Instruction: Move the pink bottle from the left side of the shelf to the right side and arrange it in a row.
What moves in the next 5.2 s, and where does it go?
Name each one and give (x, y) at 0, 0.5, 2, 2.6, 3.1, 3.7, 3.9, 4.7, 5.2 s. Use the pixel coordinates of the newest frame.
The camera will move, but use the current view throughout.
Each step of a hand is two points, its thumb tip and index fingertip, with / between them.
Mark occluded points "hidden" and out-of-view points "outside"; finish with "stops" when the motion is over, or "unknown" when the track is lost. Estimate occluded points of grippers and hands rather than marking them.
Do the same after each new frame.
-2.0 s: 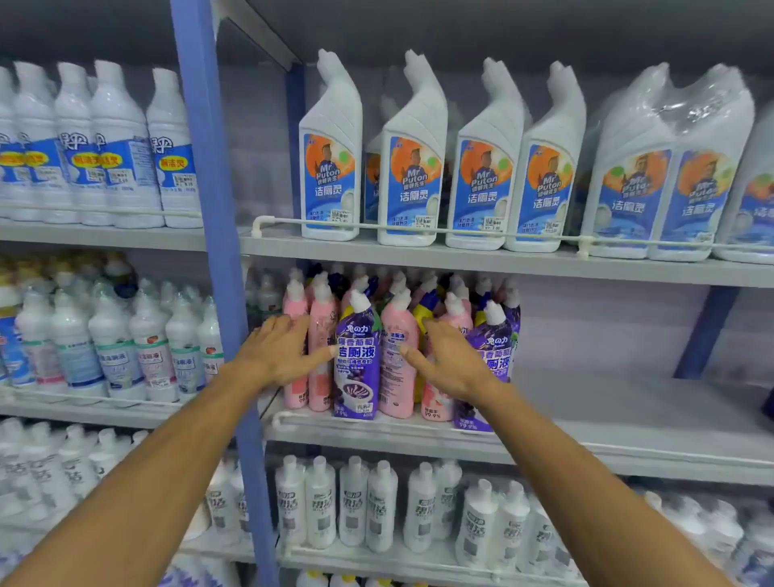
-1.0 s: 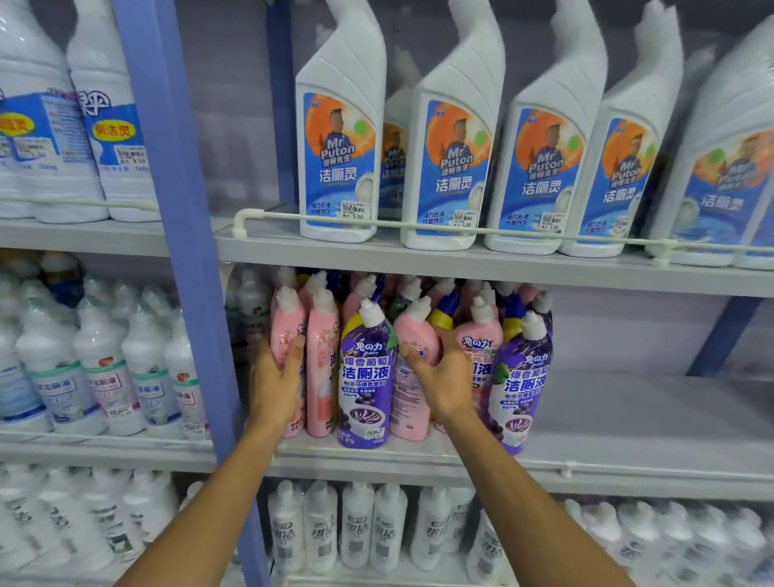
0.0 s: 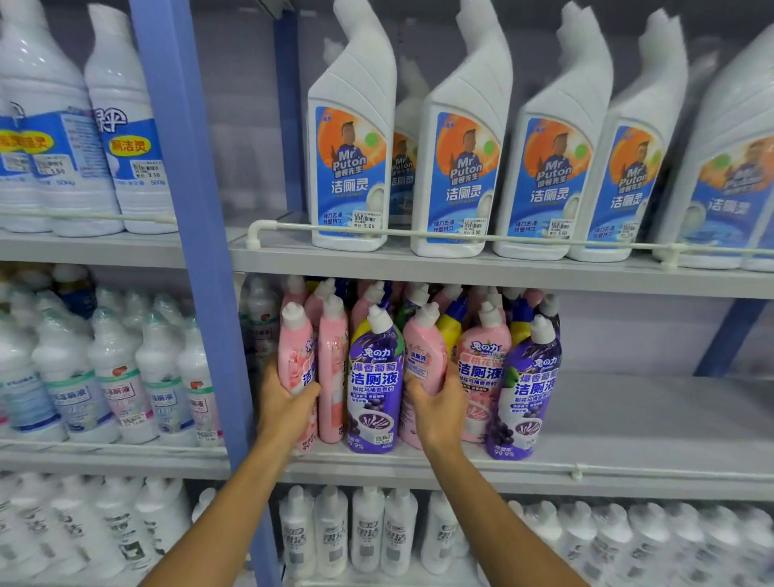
pink toilet cleaner bottle: (298, 375) (316, 370) (697, 380) (698, 366) (686, 357) (668, 340) (664, 340) (672, 340) (672, 340)
pink toilet cleaner bottle: (423, 375) (457, 377) (764, 385) (743, 368) (724, 358) (720, 341) stops
left hand: (318, 389)/(301, 358) (340, 391)/(319, 343) (716, 396)/(697, 367) (714, 382)/(695, 362) (698, 368)/(676, 353) (685, 368)/(657, 351) (680, 369)/(653, 350) (639, 358)/(633, 365) (569, 415)/(559, 408)
right hand: (406, 371)/(428, 358) (441, 379)/(465, 362) (752, 391)/(770, 373) (759, 361)/(750, 345) (716, 374)/(724, 363) (716, 364)/(718, 350) (718, 365)/(718, 350) outside/(751, 370) (720, 404)/(662, 401)

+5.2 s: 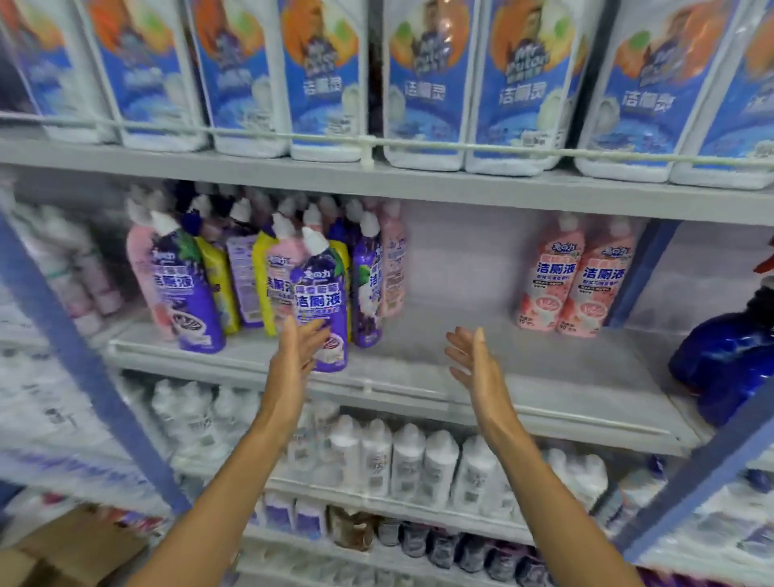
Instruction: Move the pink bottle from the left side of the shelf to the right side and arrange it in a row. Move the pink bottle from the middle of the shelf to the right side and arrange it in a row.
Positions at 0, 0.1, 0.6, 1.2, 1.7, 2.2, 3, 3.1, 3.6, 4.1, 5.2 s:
pink toilet cleaner bottle: (148, 269) (148, 269) (148, 269) (139, 268) (143, 268) (146, 267) (131, 278) (131, 277) (139, 279) (90, 264) (528, 316)
pink toilet cleaner bottle: (285, 276) (285, 276) (285, 276) (285, 276) (285, 276) (285, 276) (279, 288) (281, 289) (283, 294) (286, 288) (599, 333)
purple toilet cleaner bottle: (319, 303) (319, 303) (319, 303) (319, 303) (320, 307) (374, 299) stops
left hand: (284, 318)/(323, 320) (220, 334)/(268, 331) (67, 262)/(121, 273) (140, 234)/(145, 238) (144, 242)/(146, 240) (148, 246)/(149, 243) (132, 255)/(137, 250) (132, 257)/(138, 252) (145, 279)/(143, 261) (101, 281)/(93, 254) (540, 326)/(538, 301)
right hand: (477, 327)/(452, 327) (428, 339)/(409, 334) (255, 279)/(253, 274) (268, 229)/(276, 217) (301, 282)/(322, 283) (347, 270)/(381, 280) (250, 262)/(283, 251) (249, 267)/(285, 262) (252, 270)/(289, 277) (244, 276)/(283, 277) (575, 331)/(598, 323)

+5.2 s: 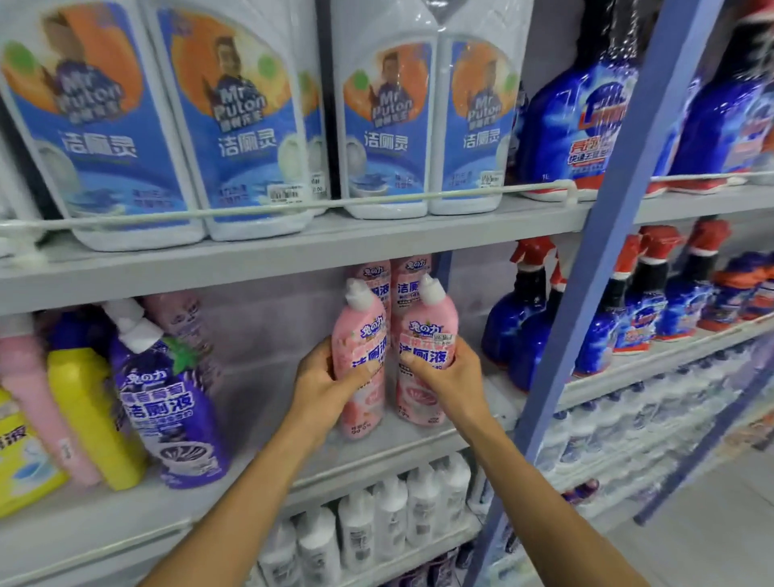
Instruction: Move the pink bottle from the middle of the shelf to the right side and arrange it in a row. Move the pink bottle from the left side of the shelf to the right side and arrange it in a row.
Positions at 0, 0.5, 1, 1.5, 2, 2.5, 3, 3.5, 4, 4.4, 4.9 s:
pink toilet cleaner bottle: (359, 361) (371, 347) (376, 317) (371, 312) (374, 314) (375, 309) stops
pink toilet cleaner bottle: (426, 352) (429, 340) (421, 311) (418, 305) stops
left hand: (373, 368)/(363, 342) (373, 380)/(365, 356) (370, 340)/(361, 313) (372, 349)/(363, 307) (389, 336)/(370, 315) (389, 324)/(375, 309) (332, 347)/(333, 347) (135, 472)/(177, 446) outside outside outside
right hand: (405, 360)/(423, 342) (422, 364)/(443, 342) (418, 322)/(427, 311) (412, 327)/(420, 311) (411, 323)/(414, 306) (419, 323)/(419, 312) (472, 323)/(446, 328) (355, 381)/(324, 386) (51, 478)/(38, 475) outside outside

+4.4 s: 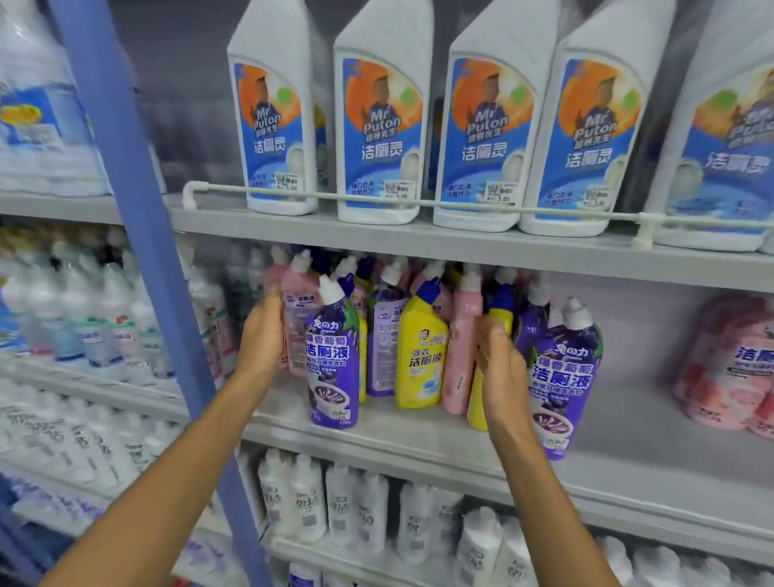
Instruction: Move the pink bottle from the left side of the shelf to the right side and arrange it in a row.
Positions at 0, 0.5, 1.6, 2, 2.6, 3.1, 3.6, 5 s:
pink toilet cleaner bottle: (299, 312) (297, 310) (296, 323) (290, 327) (300, 362) (606, 402) (749, 403) (756, 374)
pink toilet cleaner bottle: (462, 341) (459, 341) (468, 353) (465, 358) (534, 383) outside outside outside
left hand: (276, 280)/(306, 297) (307, 292)/(297, 282) (311, 334)/(305, 323) (310, 343)/(302, 329) (324, 406)/(318, 383) (642, 448)/(621, 417) outside/(756, 407) outside/(734, 391)
right hand: (495, 321)/(464, 327) (472, 302)/(465, 298) (447, 343)/(465, 345) (420, 359)/(445, 359) (479, 387)/(497, 381) (746, 456)/(756, 452) outside outside

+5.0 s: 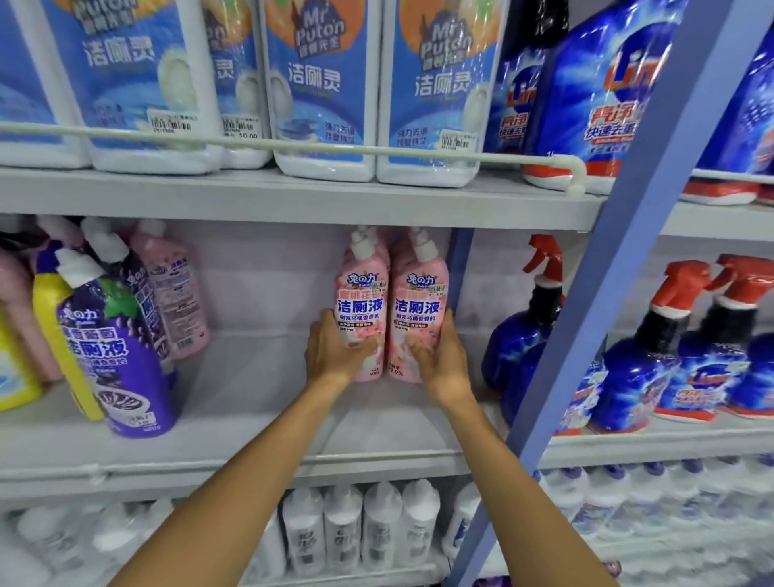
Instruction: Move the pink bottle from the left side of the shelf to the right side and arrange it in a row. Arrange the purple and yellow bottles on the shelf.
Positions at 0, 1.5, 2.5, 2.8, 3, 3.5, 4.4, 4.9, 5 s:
purple toilet cleaner bottle: (115, 349) (115, 349) (115, 349) (115, 349) (115, 349) (95, 354) (174, 315) (147, 309) (144, 309)
yellow bottle with blue cap: (63, 339) (63, 339) (63, 339) (63, 339) (63, 339) (62, 335) outside outside outside
left hand: (382, 341)/(347, 327) (378, 342)/(356, 329) (276, 328)/(297, 334) (141, 348)/(194, 346) outside/(64, 361) (30, 289)/(44, 300) outside outside outside
right hand: (414, 336)/(434, 312) (409, 318)/(429, 307) (458, 344)/(435, 342) (367, 346)/(352, 342) (256, 346)/(243, 345) (64, 342)/(117, 324) (184, 304)/(225, 299) (175, 298)/(217, 294) (175, 299)/(218, 294)

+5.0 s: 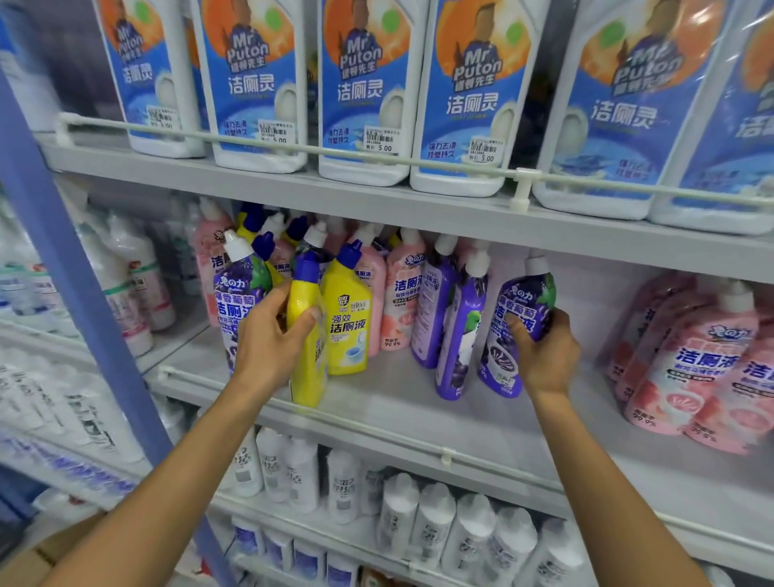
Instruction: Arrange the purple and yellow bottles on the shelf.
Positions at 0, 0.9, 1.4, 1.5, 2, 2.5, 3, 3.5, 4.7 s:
purple toilet cleaner bottle: (462, 327) (464, 327) (473, 341) (492, 354) (558, 345) (550, 332) (561, 319) stops
left hand: (318, 308)/(314, 286) (313, 312)/(296, 287) (309, 317)/(299, 294) (308, 320)/(297, 294) (310, 336)/(302, 331) (307, 335)/(308, 327) (388, 291)/(368, 259) (428, 228)/(424, 237) (417, 280)/(402, 273)
right hand: (510, 316)/(538, 317) (454, 300)/(481, 288) (454, 353)/(470, 340) (469, 367)/(486, 358) (529, 354)/(550, 348) (532, 342)/(544, 343) (544, 306)/(558, 287) (480, 236)/(480, 229) (483, 261)/(487, 281)

